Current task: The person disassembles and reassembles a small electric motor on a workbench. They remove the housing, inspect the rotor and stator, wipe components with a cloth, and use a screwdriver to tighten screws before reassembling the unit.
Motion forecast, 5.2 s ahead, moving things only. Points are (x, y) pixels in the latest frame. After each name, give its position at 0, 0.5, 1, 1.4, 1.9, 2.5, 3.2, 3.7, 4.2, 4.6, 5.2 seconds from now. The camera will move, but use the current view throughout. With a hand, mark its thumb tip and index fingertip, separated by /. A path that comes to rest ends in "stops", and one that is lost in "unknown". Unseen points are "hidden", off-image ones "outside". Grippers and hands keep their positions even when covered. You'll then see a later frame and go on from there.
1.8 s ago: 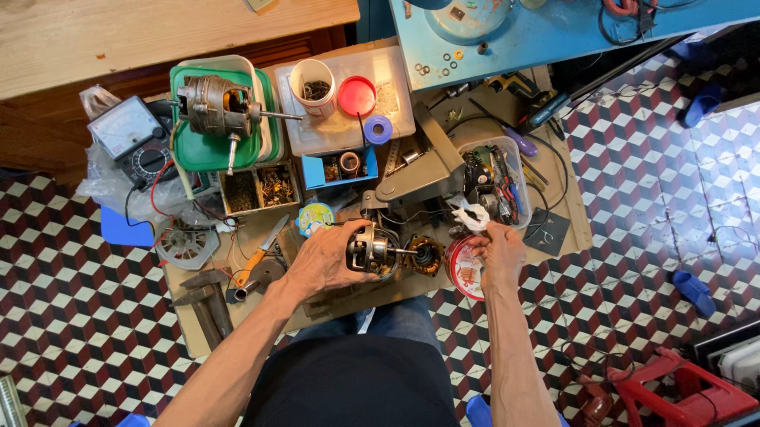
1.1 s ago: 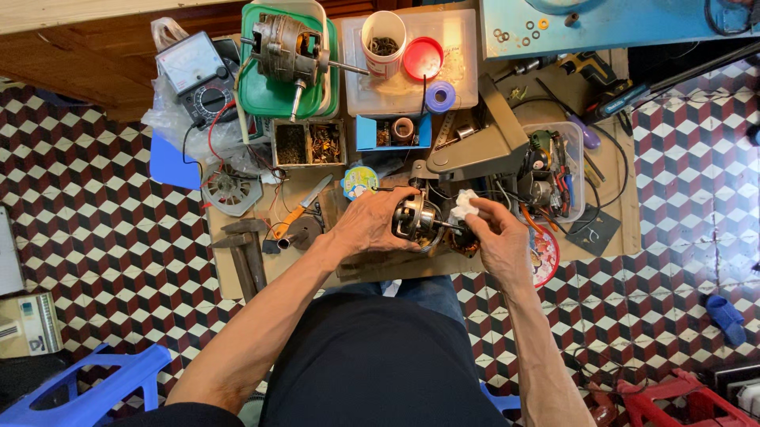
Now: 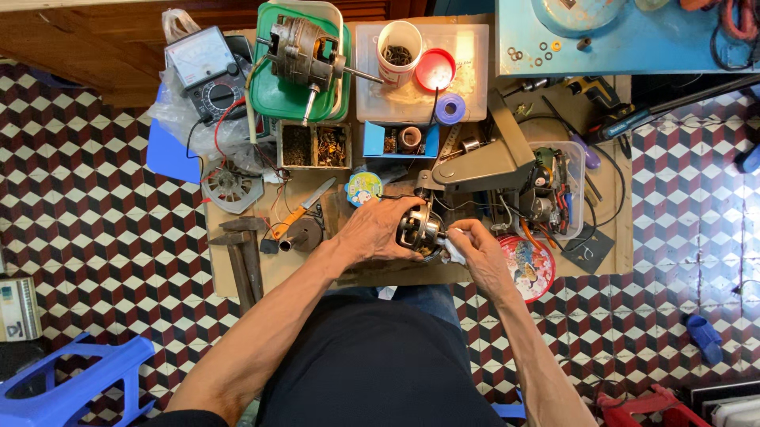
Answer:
small white cloth: (454, 247) (454, 239) (455, 244) (456, 248) (456, 248) (451, 247) (451, 244) (451, 245) (501, 210) (485, 215) (485, 215)
left hand: (417, 260)/(420, 200) (415, 260)/(423, 199) (418, 264)/(424, 200) (364, 213)/(365, 204) (371, 203)/(380, 203) (369, 204)/(379, 197) (374, 201)/(384, 199) (375, 200)/(381, 205) (375, 199)/(380, 203) (374, 197)/(382, 201) (351, 199)/(367, 200)
right hand: (454, 232)/(449, 232) (447, 240)/(448, 234) (449, 239)/(451, 237) (449, 239)/(450, 235) (447, 241)/(449, 235) (448, 240)/(448, 236) (448, 242)/(449, 236) (450, 245)/(450, 239) (506, 216)/(513, 208) (495, 240)/(506, 223) (471, 237)/(459, 235)

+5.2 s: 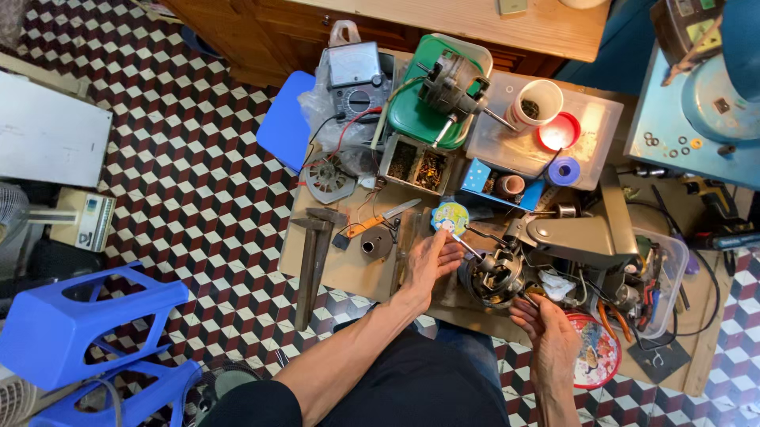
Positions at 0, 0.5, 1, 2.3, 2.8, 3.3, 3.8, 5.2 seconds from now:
left hand: (444, 228)/(455, 233) (440, 216)/(448, 209) (466, 242)/(471, 252) (465, 242)/(467, 247) (469, 240)/(474, 248) (471, 237)/(475, 247) stops
right hand: (548, 302)/(532, 295) (548, 296)/(524, 296) (683, 229)/(672, 230) (746, 133)/(753, 132) (555, 315)/(550, 309) (548, 310)/(544, 301) (546, 307)/(540, 296) (531, 297)/(527, 289)

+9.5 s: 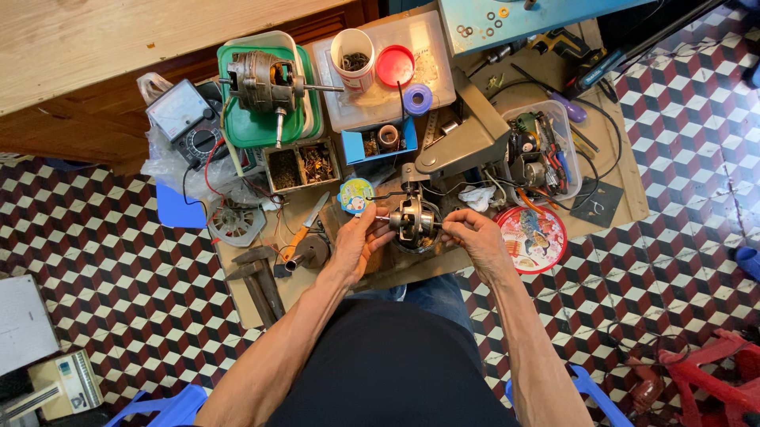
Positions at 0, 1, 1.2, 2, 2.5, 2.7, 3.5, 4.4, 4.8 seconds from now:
left hand: (370, 204)/(386, 209) (369, 203)/(388, 208) (379, 203)/(392, 208) (393, 215)/(399, 217) (386, 207)/(397, 220) (386, 208)/(395, 216) (372, 207)/(383, 212) stops
right hand: (446, 224)/(443, 222) (464, 222)/(455, 217) (459, 223)/(453, 215) (486, 248)/(488, 240) (503, 236)/(500, 228) (509, 207)/(503, 201) outside (498, 220)/(470, 229) (499, 219)/(468, 232)

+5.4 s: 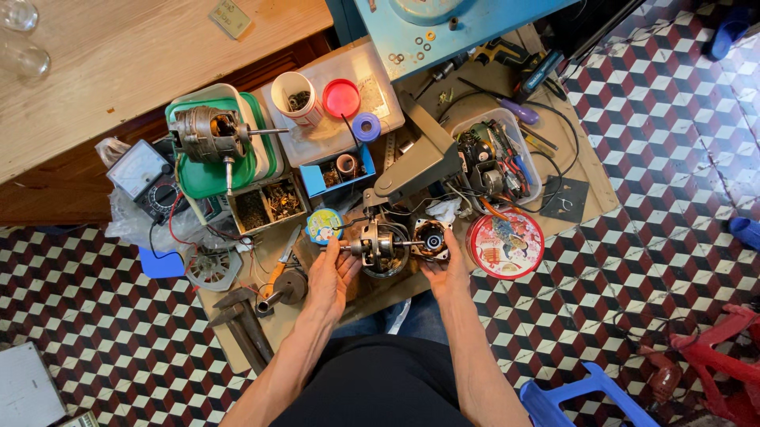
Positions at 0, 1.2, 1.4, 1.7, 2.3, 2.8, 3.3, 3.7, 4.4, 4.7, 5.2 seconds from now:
motor rotor with shaft and silver end housing: (376, 244) (380, 244) (380, 243) (380, 243) (381, 245) (390, 243) (397, 246) (397, 245) (394, 248) stops
motor stator with copper windings and rear housing: (432, 241) (453, 247) (449, 244) (440, 246) (433, 248) (448, 242) (453, 238) (449, 238) (432, 245) (428, 239) (423, 243)
left hand: (331, 239)/(345, 244) (331, 238)/(346, 243) (332, 236)/(348, 240) (332, 237)/(347, 239) (333, 240)/(349, 241) (342, 244)/(358, 244) (351, 246)/(368, 245) stops
right hand: (449, 228)/(443, 228) (462, 247)/(464, 239) (444, 244)/(460, 236) (422, 248)/(452, 242) (414, 249)/(446, 244) (437, 241)/(461, 238) (443, 236)/(475, 231) (429, 239)/(471, 229) (412, 242)/(454, 239) (406, 238)/(451, 233) (400, 239)/(446, 238)

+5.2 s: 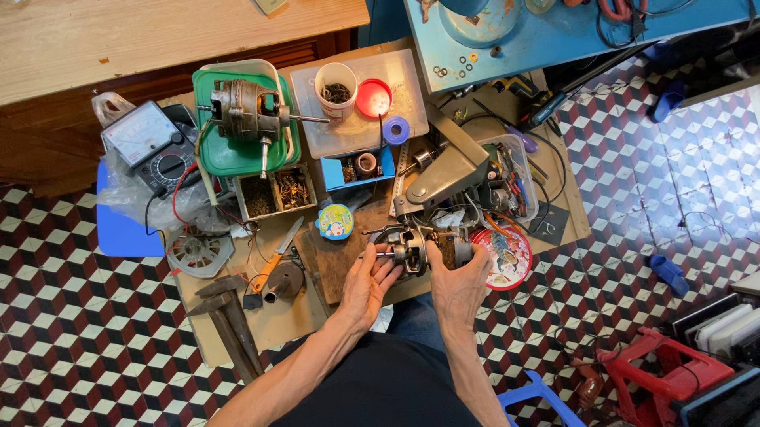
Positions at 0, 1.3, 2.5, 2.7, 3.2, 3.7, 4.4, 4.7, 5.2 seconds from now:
motor rotor with shaft and silver end housing: (408, 251) (405, 248) (406, 248) (405, 247) (403, 248) (409, 245) (439, 216) (467, 198) (461, 162)
motor stator with copper windings and rear housing: (450, 250) (443, 247) (438, 244) (438, 244) (436, 245) (439, 245) (468, 222) (497, 202) (502, 171)
left hand: (368, 247)/(385, 248) (364, 241)/(379, 243) (365, 242)/(378, 240) (366, 243)/(378, 241) (365, 243)/(379, 241) (401, 255)/(391, 240) (409, 214)/(417, 196) (426, 196)/(443, 176) (423, 152)/(447, 164)
right hand: (428, 244)/(468, 247) (441, 248)/(437, 229) (428, 221)/(425, 233) (428, 219)/(422, 232) (428, 221)/(421, 228) (431, 222)/(420, 227) (471, 192)/(450, 197) (497, 167)/(473, 171) (512, 125)/(486, 135)

